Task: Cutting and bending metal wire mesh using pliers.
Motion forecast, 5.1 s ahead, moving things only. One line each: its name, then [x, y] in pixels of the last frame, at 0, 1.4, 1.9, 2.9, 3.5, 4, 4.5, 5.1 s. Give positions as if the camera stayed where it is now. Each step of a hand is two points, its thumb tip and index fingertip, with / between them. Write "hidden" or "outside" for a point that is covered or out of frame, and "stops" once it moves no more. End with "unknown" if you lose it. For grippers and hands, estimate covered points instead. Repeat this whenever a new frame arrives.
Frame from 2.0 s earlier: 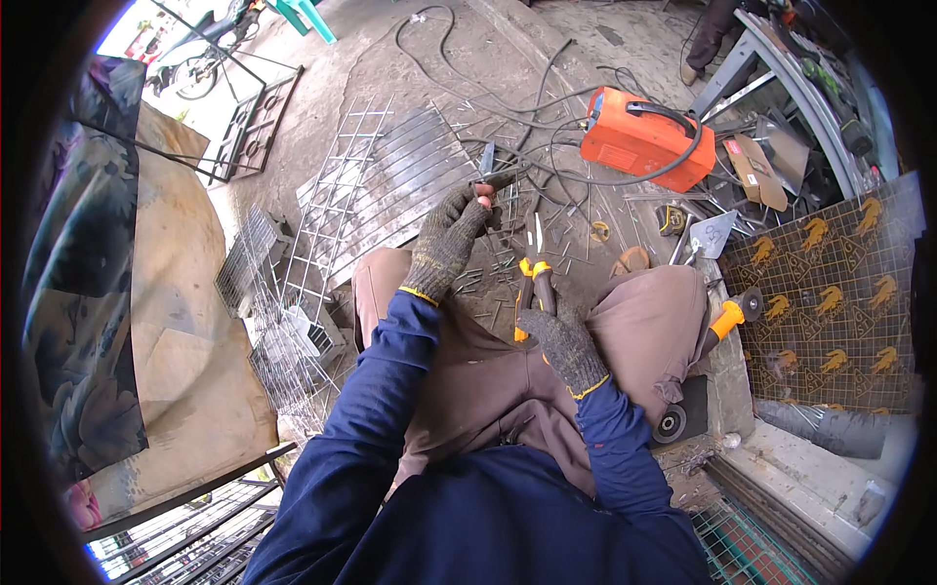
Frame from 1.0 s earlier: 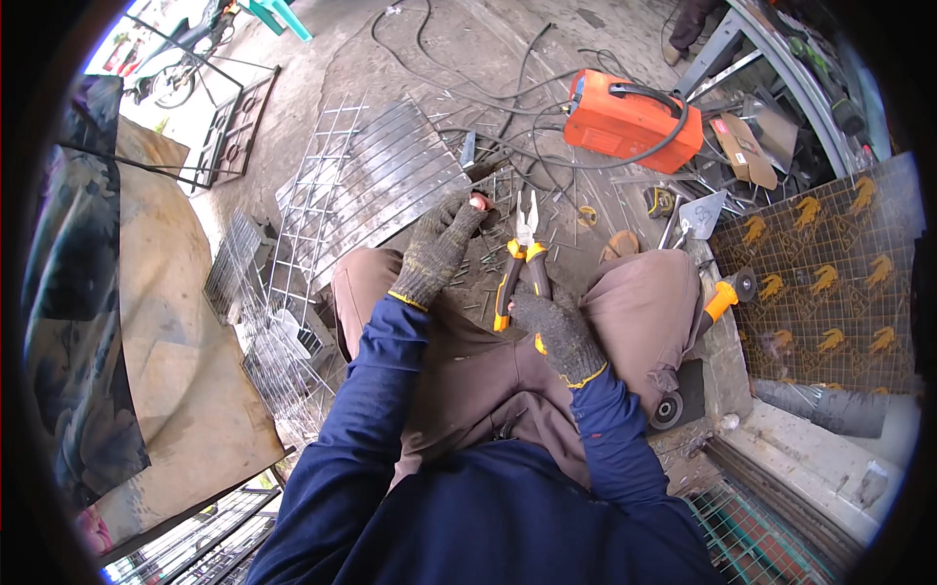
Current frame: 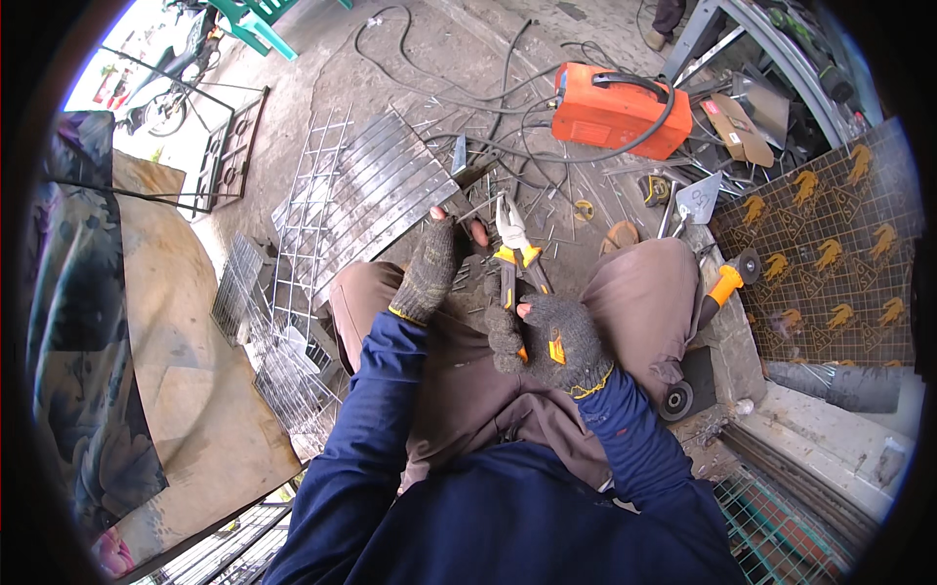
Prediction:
pliers with yellow and black handles: [518, 257] [544, 281] [579, 258] [573, 240] [528, 259] [510, 296] [497, 285] [482, 275]
long metal wire: [477, 209] [498, 232] [592, 157] [606, 158] [552, 142] [456, 129] [319, 154] [361, 134]
left hand: [442, 206]/[479, 234] [455, 250]/[466, 272] [434, 226]/[455, 261] [281, 307]/[296, 301] [330, 219]/[334, 209] [455, 158]/[485, 166] [339, 169]/[386, 194] [379, 164]/[418, 196]
right hand: [529, 307]/[496, 292] [550, 330]/[548, 310] [596, 309]/[599, 296] [576, 289]/[580, 256] [550, 300]/[554, 271] [543, 322]/[534, 286] [520, 329]/[517, 314] [493, 313]/[497, 289]

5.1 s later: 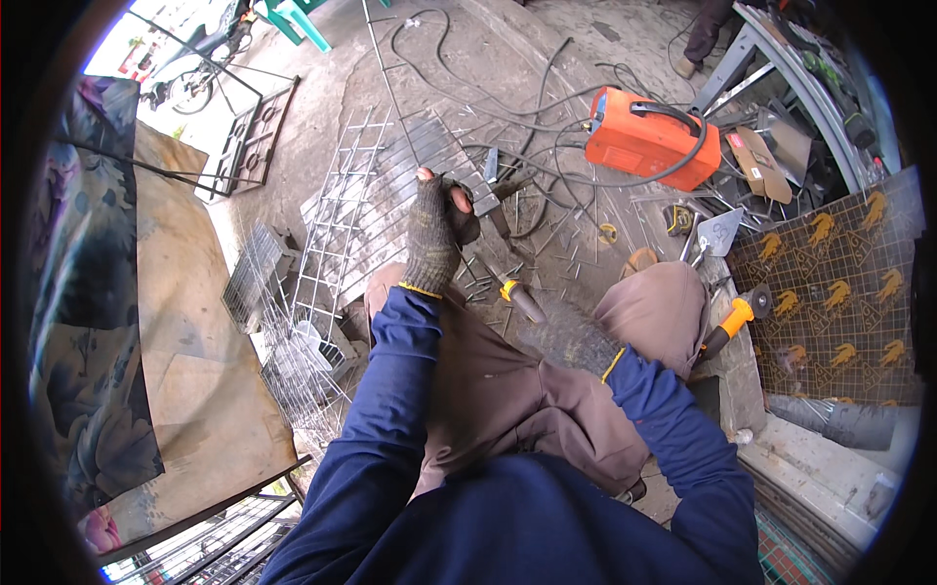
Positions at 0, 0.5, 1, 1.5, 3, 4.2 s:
pliers with yellow and black handles: [511, 291] [576, 227] [549, 239] [551, 238] [552, 307] [541, 324]
long metal wire: [407, 139] [386, 195] [424, 190] [440, 194] [449, 284] [480, 262]
left hand: [422, 172]/[458, 208] [436, 186]/[449, 174] [429, 194]/[436, 179] [418, 197]/[425, 180] [427, 340]/[453, 331] [534, 298]/[517, 264]
right hand: [519, 330]/[524, 306] [574, 268]/[596, 220] [562, 295]/[548, 284] [578, 312]/[556, 290] [569, 364]/[529, 324] [543, 370]/[526, 334]

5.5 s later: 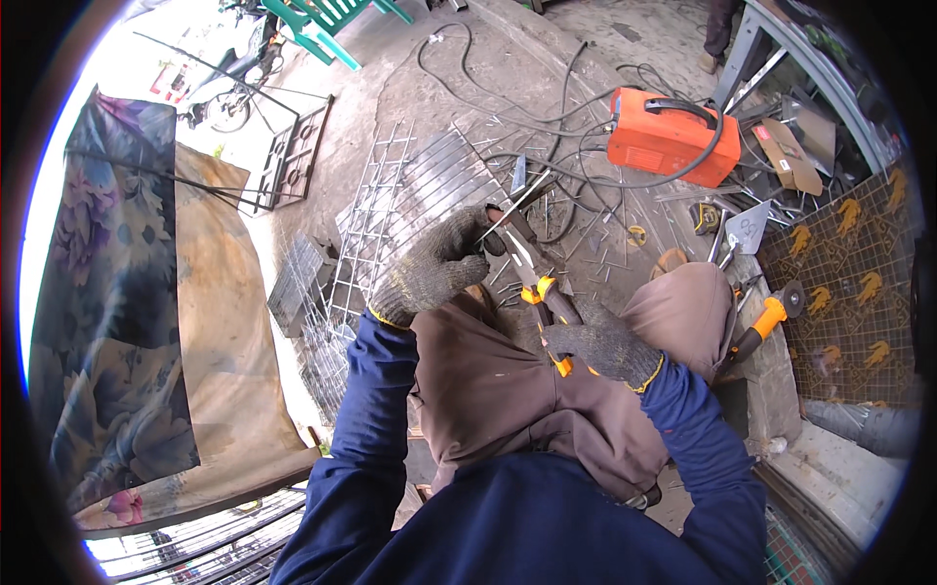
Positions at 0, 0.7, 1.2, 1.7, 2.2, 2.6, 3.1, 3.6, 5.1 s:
pliers with yellow and black handles: [537, 291] [526, 313] [525, 316] [527, 319] [532, 289] [548, 270] [551, 273] [520, 309] [541, 304]
long metal wire: [490, 230] [492, 250] [482, 255] [490, 257] [490, 242] [495, 219] [478, 177] [513, 183] [521, 237]
left hand: [485, 265]/[504, 218] [490, 283]/[513, 240] [487, 283]/[499, 238] [504, 299]/[504, 268] [505, 291]/[492, 245] [497, 246]/[493, 221] [466, 200]/[475, 202] [478, 207]/[495, 207] [511, 277]/[506, 273]
right hand: [547, 344]/[542, 330] [546, 368]/[521, 336] [535, 362]/[516, 332] [541, 356]/[525, 339] [554, 332]/[549, 290] [564, 304]/[575, 254] [549, 320]/[540, 312] [533, 352]/[522, 329] [543, 346]/[528, 329]

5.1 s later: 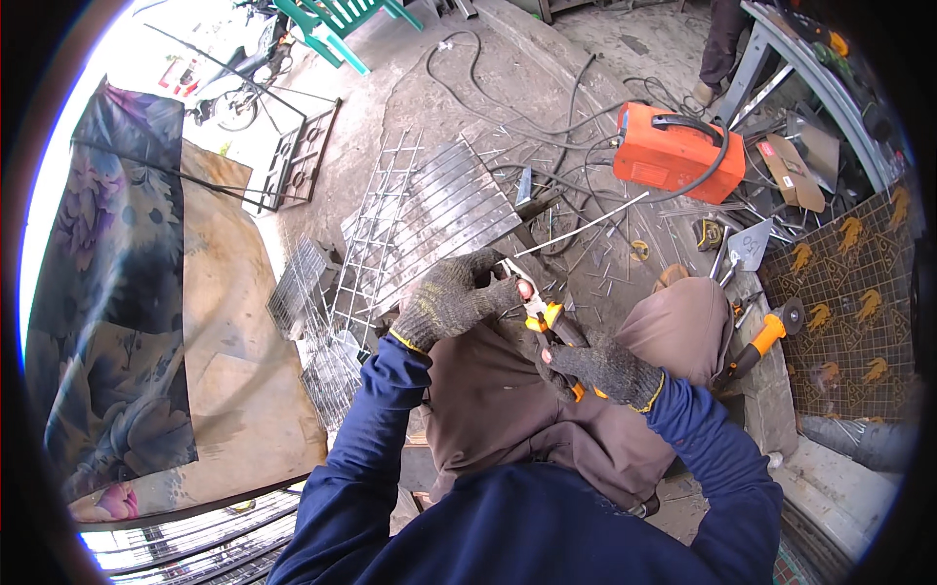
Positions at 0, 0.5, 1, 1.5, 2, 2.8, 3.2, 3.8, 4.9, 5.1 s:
pliers with yellow and black handles: [545, 319] [550, 310] [551, 289] [514, 320] [511, 331] [525, 318] [534, 316] [556, 299] [553, 305] [549, 319]
long metal wire: [527, 252] [521, 252] [505, 218] [510, 226] [521, 228] [534, 233] [531, 244] [566, 217] [528, 219] [515, 219]
left hand: [516, 291]/[511, 287] [524, 285]/[511, 280] [504, 258]/[492, 243] [446, 220]/[490, 254] [453, 219]/[500, 265] [373, 214]/[423, 199] [525, 287]/[514, 284] [523, 287]/[524, 252] [463, 243]/[497, 256] [446, 212]/[487, 233]
right hand: [546, 360]/[531, 342] [547, 343]/[551, 328] [555, 331]/[561, 315] [529, 358]/[510, 331] [527, 376]/[506, 345] [531, 353]/[511, 347] [538, 355]/[520, 345] [559, 341]/[565, 316] [544, 360]/[534, 341] [543, 360]/[541, 347]

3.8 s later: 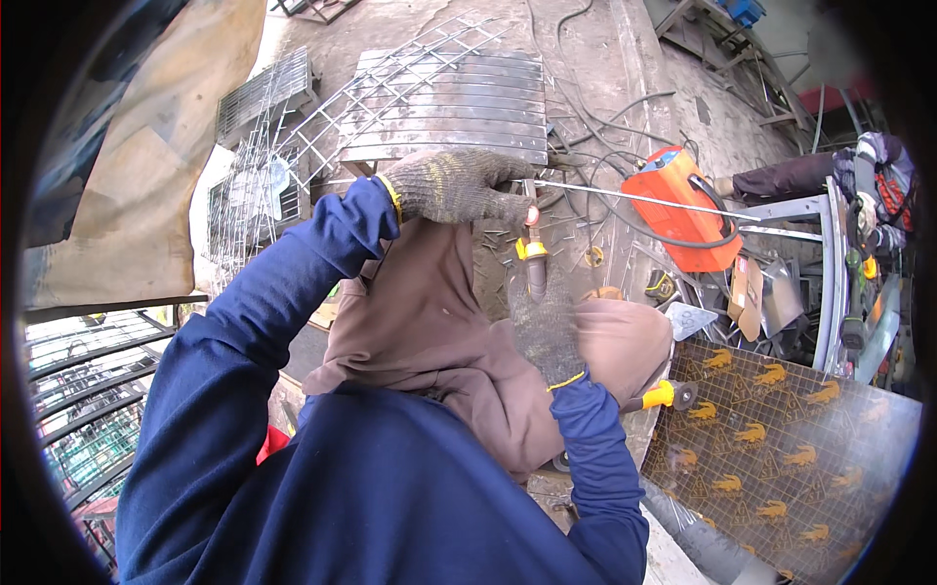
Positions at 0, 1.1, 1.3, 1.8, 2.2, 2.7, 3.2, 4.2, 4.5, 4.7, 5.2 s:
pliers with yellow and black handles: [531, 250] [538, 255] [526, 265] [473, 256] [471, 253] [473, 258] [427, 300] [406, 323] [420, 321] [468, 333] [516, 362]
long metal wire: [600, 190] [583, 168] [570, 160] [567, 170] [564, 176] [578, 180] [551, 214] [552, 240] [553, 217] [595, 252] [595, 295]
left hand: [530, 221]/[542, 191] [515, 143]/[520, 177] [515, 105]/[529, 151] [504, 103]/[514, 136] [500, 112]/[503, 155] [497, 112]/[515, 142] [242, 79]/[323, 51] [402, 285]/[432, 252] [403, 286]/[434, 256] [444, 299]/[464, 259] [525, 330]/[536, 283]
right hand: [512, 289]/[528, 270] [502, 301]/[497, 277] [501, 299]/[499, 285] [458, 304]/[451, 266] [456, 298]/[443, 268] [447, 308]/[448, 288] [402, 355]/[401, 310] [377, 372]/[379, 336] [396, 374]/[388, 340] [445, 376]/[431, 350] [497, 402]/[479, 356]

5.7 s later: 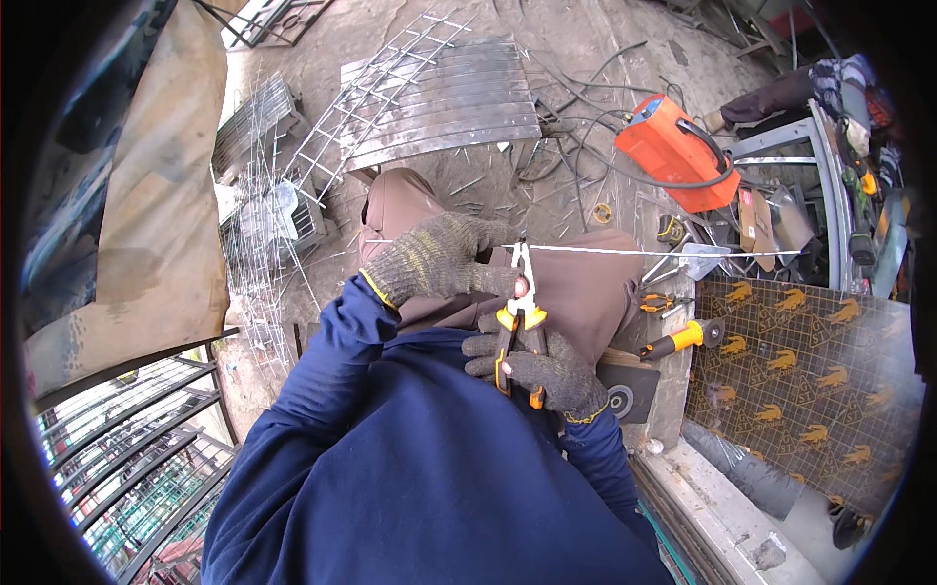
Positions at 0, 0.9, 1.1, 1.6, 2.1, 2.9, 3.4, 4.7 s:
pliers with yellow and black handles: [521, 317] [540, 301] [545, 299] [589, 259] [528, 287] [528, 293] [525, 298] [537, 298]
long metal wire: [600, 252] [605, 226] [613, 223] [602, 122] [630, 143] [648, 179] [649, 195] [634, 215]
left hand: [520, 295]/[523, 253] [509, 269]/[519, 247] [534, 269]/[525, 247] [513, 134]/[546, 195] [498, 127]/[553, 187] [523, 152]/[558, 207] [555, 173]/[556, 224] [527, 273]/[527, 253]
right hand: [507, 365]/[487, 324] [524, 337]/[512, 315] [532, 348]/[511, 317] [583, 302]/[555, 291] [517, 327]/[506, 294] [519, 332]/[504, 299] [517, 339]/[500, 311] [517, 330]/[514, 316]

